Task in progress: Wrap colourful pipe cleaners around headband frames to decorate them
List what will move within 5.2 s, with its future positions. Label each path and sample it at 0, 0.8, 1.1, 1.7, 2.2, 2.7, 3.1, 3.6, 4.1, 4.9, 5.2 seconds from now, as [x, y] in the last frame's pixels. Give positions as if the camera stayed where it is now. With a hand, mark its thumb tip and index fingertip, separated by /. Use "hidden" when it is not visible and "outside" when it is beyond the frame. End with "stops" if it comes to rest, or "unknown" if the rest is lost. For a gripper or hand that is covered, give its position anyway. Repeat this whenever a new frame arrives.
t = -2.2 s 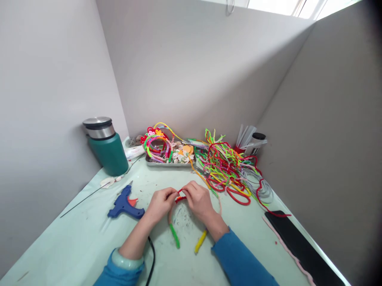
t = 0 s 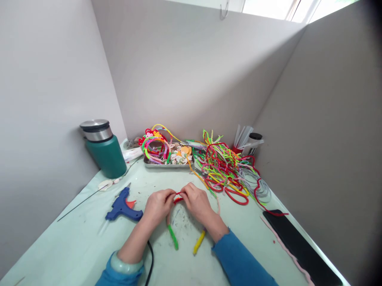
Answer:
right hand: [182, 193]/[182, 195] [183, 192]/[179, 189] [181, 195]/[181, 196] [181, 188]/[180, 185] [181, 194]/[181, 195] [182, 190]/[181, 193] [184, 189]/[182, 182] [181, 192]/[181, 196] [184, 187]/[182, 182] [181, 189]/[180, 193] [183, 191]/[179, 186]

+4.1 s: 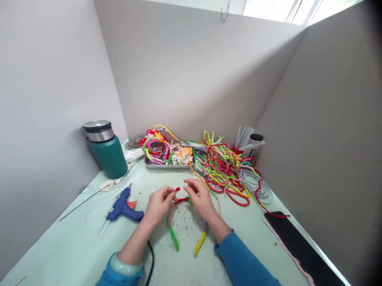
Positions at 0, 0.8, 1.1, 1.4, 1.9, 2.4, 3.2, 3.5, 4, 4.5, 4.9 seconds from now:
right hand: [185, 188]/[183, 183] [182, 190]/[181, 194] [184, 192]/[180, 187] [182, 195]/[180, 196] [182, 193]/[180, 197] [184, 190]/[181, 186] [181, 195]/[180, 198] [181, 193]/[179, 197] stops

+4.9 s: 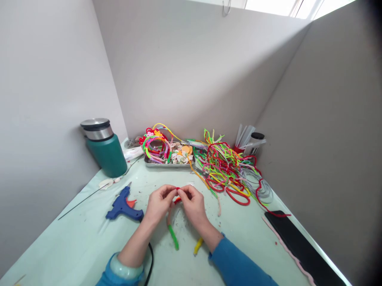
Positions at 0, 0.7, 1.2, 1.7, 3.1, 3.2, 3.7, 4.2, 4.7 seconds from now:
small red pipe cleaner coil: [177, 189] [177, 191] [177, 192] [165, 189] [144, 185] stops
blue hot glue gun: [122, 206] [122, 206] [122, 206] [122, 206] [170, 199] [171, 198] [170, 199] stops
left hand: [178, 190]/[177, 191] [177, 190]/[176, 194] [177, 194]/[175, 194] [164, 189]/[164, 189] [144, 187]/[145, 185] stops
right hand: [181, 190]/[178, 194] [181, 193]/[179, 197] [179, 193]/[178, 197] [171, 195]/[166, 194] [161, 209]/[159, 209] [162, 209]/[160, 210] [162, 210]/[161, 213] stops

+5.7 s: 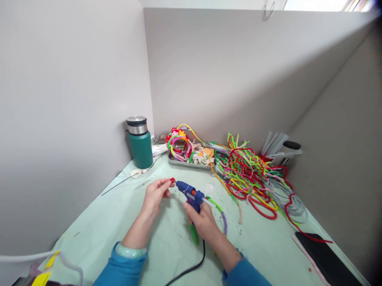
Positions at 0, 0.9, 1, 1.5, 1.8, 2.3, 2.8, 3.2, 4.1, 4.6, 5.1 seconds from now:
small red pipe cleaner coil: [173, 180] [174, 181] [173, 181] [172, 180] [172, 180] [133, 175] [143, 177] [202, 189] hidden hidden hidden
blue hot glue gun: [192, 195] [190, 196] [190, 196] [191, 195] [190, 195] [159, 197] [141, 193] [129, 190] stops
multicoloured wrapped headband: [208, 198] [208, 198] [208, 198] [208, 198] [208, 198] [208, 198] [208, 198] [211, 201] [241, 203] [238, 198] [231, 186]
left hand: [173, 181]/[173, 182] [173, 181]/[173, 183] [173, 181]/[173, 182] [172, 181]/[172, 182] [173, 181]/[173, 182] [132, 179]/[132, 178] [140, 182]/[140, 180] [201, 190]/[201, 191] [219, 197]/[219, 198] [212, 191]/[211, 185] [206, 188]/[203, 182]
right hand: [187, 205]/[185, 206] [186, 205]/[184, 207] [186, 205]/[184, 207] [186, 204]/[185, 207] [186, 204]/[185, 210] [159, 207]/[165, 202] [132, 196]/[136, 189] [217, 206]/[220, 206] [223, 203]/[224, 192] [227, 201]/[225, 196] [231, 193]/[230, 186]

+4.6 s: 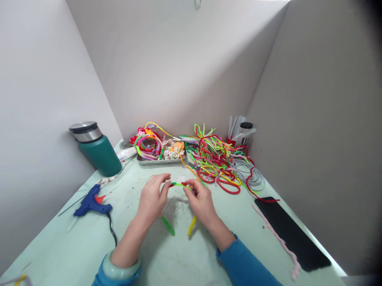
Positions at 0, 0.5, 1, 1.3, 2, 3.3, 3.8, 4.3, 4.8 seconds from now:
multicoloured wrapped headband: [177, 184] [175, 174] [169, 177] [169, 178] [168, 178] [170, 179] [170, 180] [167, 169] [169, 168]
left hand: [170, 182]/[171, 177] [164, 181]/[164, 176] [161, 185]/[163, 179] [162, 185]/[164, 180] [158, 179]/[162, 179] [162, 186]/[165, 180] [160, 186]/[163, 182] [158, 181]/[153, 175] [159, 187]/[161, 184]
right hand: [187, 188]/[185, 185] [189, 180]/[189, 174] [182, 183]/[180, 179] [183, 184]/[180, 182] [183, 179]/[179, 180] [183, 186]/[180, 182] [182, 186]/[181, 183] [186, 182]/[185, 184] [185, 185]/[184, 182]

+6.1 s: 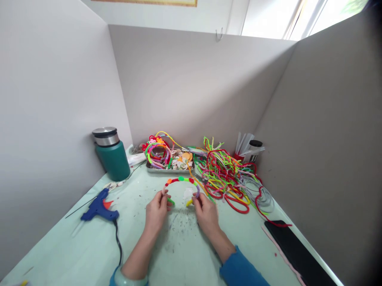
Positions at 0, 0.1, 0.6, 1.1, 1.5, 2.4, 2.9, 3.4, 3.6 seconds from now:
small red pipe cleaner coil: [192, 180] [193, 184] [192, 179] [190, 175] [189, 172] [189, 180] [189, 180] hidden hidden
multicoloured wrapped headband: [181, 179] [181, 183] [181, 172] [181, 172] [180, 169] [179, 178] [180, 180] [177, 169] [175, 168]
left hand: [168, 193]/[169, 192] [168, 193]/[170, 192] [169, 193]/[170, 194] [172, 194]/[170, 194] [174, 195]/[170, 193] [169, 193]/[168, 193] [167, 193]/[169, 196] [165, 190]/[168, 194] [161, 187]/[167, 191]
right hand: [196, 198]/[194, 200] [196, 197]/[194, 198] [196, 196]/[195, 203] [194, 197]/[192, 197] [192, 196]/[191, 195] [195, 197]/[192, 194] [194, 198]/[191, 193] [185, 193]/[185, 188] [161, 183]/[160, 185]

